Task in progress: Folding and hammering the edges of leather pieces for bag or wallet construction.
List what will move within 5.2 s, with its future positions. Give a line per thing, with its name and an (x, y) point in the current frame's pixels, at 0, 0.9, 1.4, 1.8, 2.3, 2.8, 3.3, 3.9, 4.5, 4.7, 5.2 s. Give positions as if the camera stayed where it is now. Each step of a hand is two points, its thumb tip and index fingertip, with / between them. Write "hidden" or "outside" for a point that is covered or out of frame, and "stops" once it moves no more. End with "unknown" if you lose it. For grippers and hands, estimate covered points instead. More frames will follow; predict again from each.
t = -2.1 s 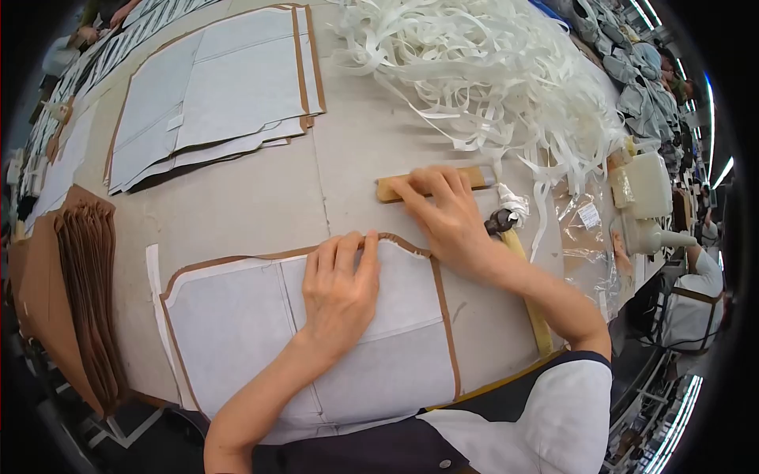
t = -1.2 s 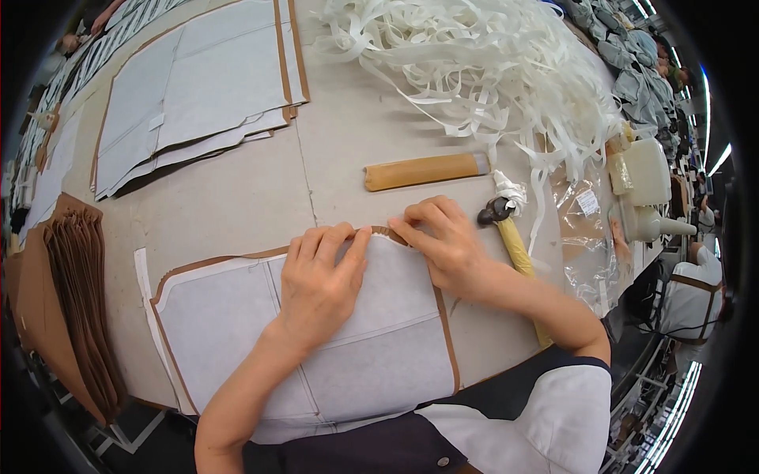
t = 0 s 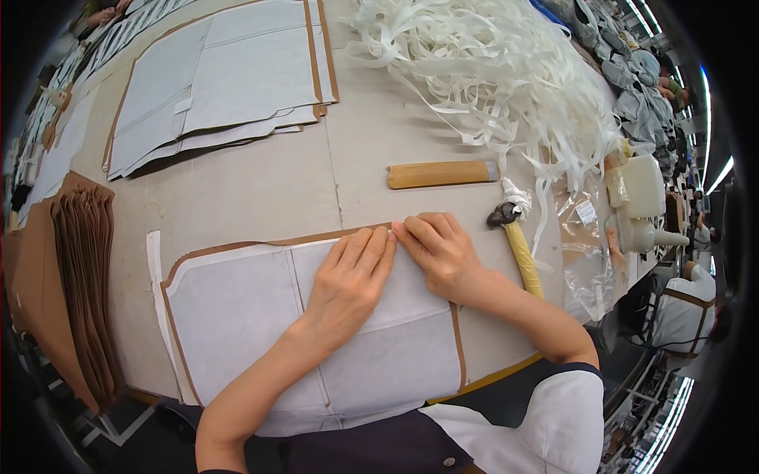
white-lined leather panel with brown edges: (313, 332) (292, 339) (291, 343) (301, 339) (324, 355) (328, 351) (328, 349) (322, 347) (320, 346) (324, 345) (328, 349)
left hand: (374, 268)/(390, 236) (200, 267)/(192, 250) (205, 264)/(211, 253) (204, 267)/(211, 255) (228, 279)/(240, 266) (288, 306)/(298, 283) (292, 307)/(304, 279) (283, 310)/(291, 285) (272, 307)/(274, 287) (261, 271)/(263, 247) (262, 289)/(272, 262)
right hand: (420, 247)/(396, 228) (226, 251)/(222, 247) (248, 267)/(220, 248) (320, 260)/(288, 241) (391, 285)/(367, 277) (343, 276)/(336, 264) (337, 267)/(330, 258) (307, 264)/(301, 253) (290, 262)/(283, 250) (300, 271)/(283, 254) (324, 279)/(300, 263)

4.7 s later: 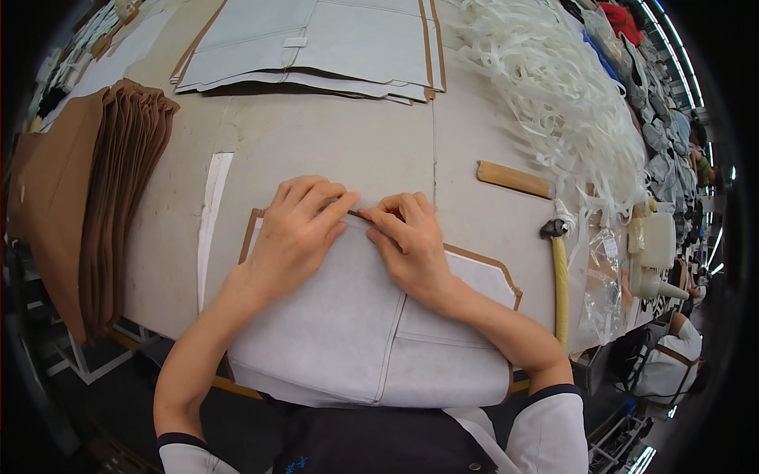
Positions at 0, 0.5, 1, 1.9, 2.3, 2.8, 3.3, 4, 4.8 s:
white-lined leather panel with brown edges: (382, 310) (385, 315) (385, 317) (386, 318) (386, 320) (386, 319) (386, 321) (376, 314) (362, 308)
flat tan tool with gray tip: (516, 180) (516, 180) (516, 180) (516, 180) (516, 180) (516, 180) (516, 180) (448, 191) (341, 146)
left hand: (335, 222)/(348, 198) (329, 241)/(352, 215) (339, 250)/(359, 219) (361, 264)/(386, 233) (362, 263)/(395, 232) (355, 268)/(400, 235) (363, 266)/(394, 232) (299, 268)/(311, 238) (324, 269)/(317, 229)
right hand: (371, 232)/(363, 211) (393, 247)/(379, 223) (403, 247)/(398, 234) (412, 257)/(410, 238) (414, 261)/(411, 242) (420, 264)/(416, 239) (422, 265)/(410, 242) (434, 197)/(426, 171) (350, 191)/(320, 196)

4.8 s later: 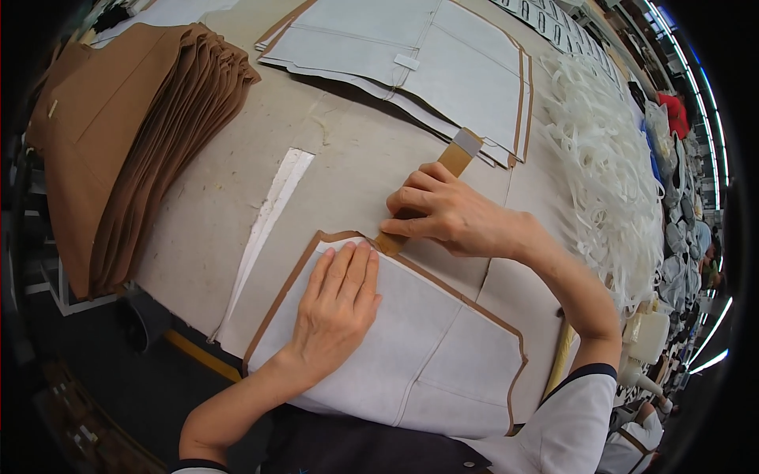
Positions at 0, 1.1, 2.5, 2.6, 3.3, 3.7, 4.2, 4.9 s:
white-lined leather panel with brown edges: (397, 344) (392, 336) (390, 351) (389, 351) (386, 355) (386, 357) (392, 351) (392, 352)
flat tan tool with gray tip: (429, 190) (365, 165) (464, 168) stops
yellow-handled hammer with wrapped head: (561, 353) (561, 353) (561, 353) (561, 353) (561, 353) (561, 353) (561, 353) (551, 307)
left hand: (367, 296)/(376, 259) (365, 305)/(355, 261) (314, 249)/(327, 222) (314, 245)/(325, 223) (314, 244)/(323, 233) (310, 249)/(322, 241) (297, 256)/(319, 245) (310, 268)/(336, 245)
right hand: (418, 232)/(390, 229) (369, 222)/(351, 228) (354, 251)/(345, 235) (342, 251)/(333, 237) (345, 255)/(330, 244) (365, 269)/(347, 239) (484, 305)/(485, 288) (544, 321)/(559, 303)

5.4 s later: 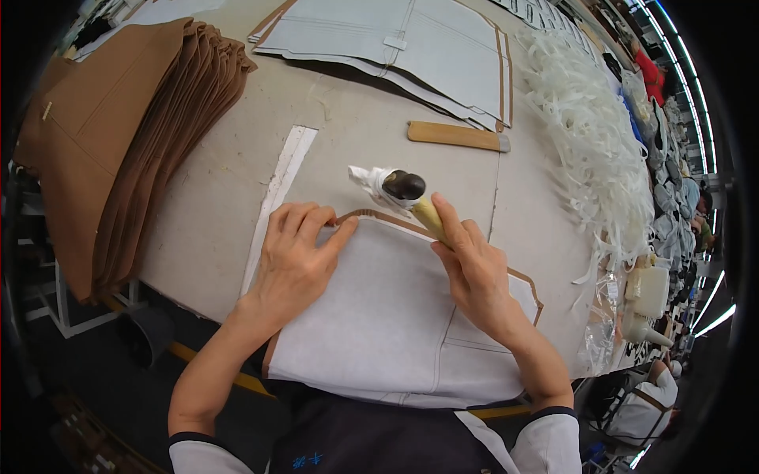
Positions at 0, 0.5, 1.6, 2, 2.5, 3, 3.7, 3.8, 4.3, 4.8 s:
white-lined leather panel with brown edges: (403, 314) (402, 315) (426, 322) (431, 327) (431, 328) (440, 324) (453, 328) stops
yellow-handled hammer with wrapped head: (436, 223) (414, 238) (528, 267) (509, 284) (509, 278) (563, 301) (555, 303) (555, 314) (556, 302) (551, 315)
left hand: (324, 247)/(351, 220) (328, 246)/(347, 224) (328, 240)/(342, 226) (425, 282)/(447, 262) (425, 278)/(448, 257) (452, 277)/(480, 258) (493, 291)/(516, 276) stops
right hand: (435, 251)/(430, 197) (417, 255)/(402, 205) (508, 283)/(525, 247) (486, 286)/(505, 242) (487, 290)/(501, 241) (536, 306)/(567, 275) (529, 309)/(554, 276) (533, 307)/(561, 277) (528, 309)/(553, 276) (529, 321)/(555, 292)

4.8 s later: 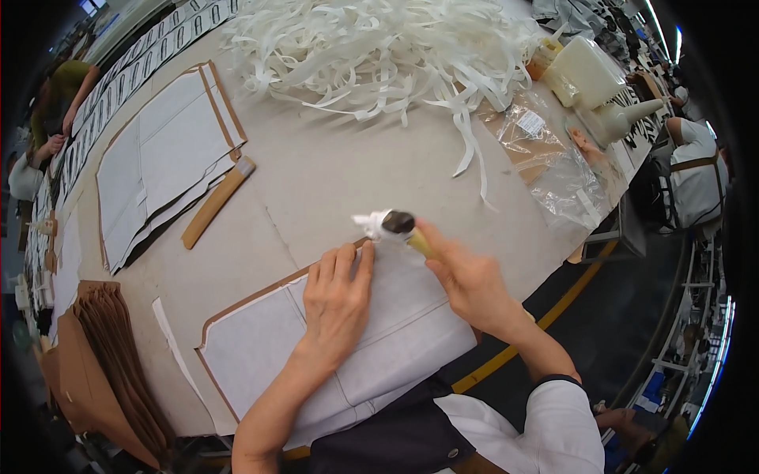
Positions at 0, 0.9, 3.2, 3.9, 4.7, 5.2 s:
white-lined leather panel with brown edges: (338, 341) (300, 363) (177, 286) (312, 354) (309, 348) (300, 345)
yellow-handled hammer with wrapped head: (429, 251) (499, 208) stops
left hand: (361, 274)/(366, 247) (215, 355)/(206, 341) (159, 306)/(184, 282) (193, 307)/(194, 289) (259, 281)/(257, 271) (256, 299)/(255, 279)
right hand: (427, 266)/(416, 222) (338, 242)/(316, 235) (245, 359)/(203, 356) (290, 306)/(277, 294) (281, 267)/(274, 266) (301, 275)/(271, 270)

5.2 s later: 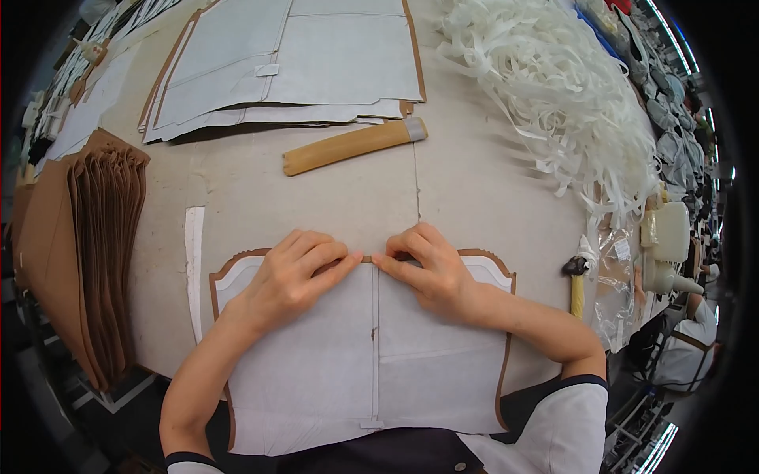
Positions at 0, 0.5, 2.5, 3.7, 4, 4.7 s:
white-lined leather panel with brown edges: (370, 350) (369, 349) (387, 362) (399, 358) (402, 356) (407, 360)
left hand: (335, 274)/(353, 256) (332, 275)/(359, 257) (407, 288)/(437, 255) (473, 259)/(483, 254) (471, 259)/(487, 257) (460, 270)/(487, 266)
right hand: (397, 274)/(378, 256) (392, 281)/(380, 258) (466, 271)/(463, 255) (484, 272)/(490, 268) (484, 277)/(489, 275) (494, 284)/(496, 277)

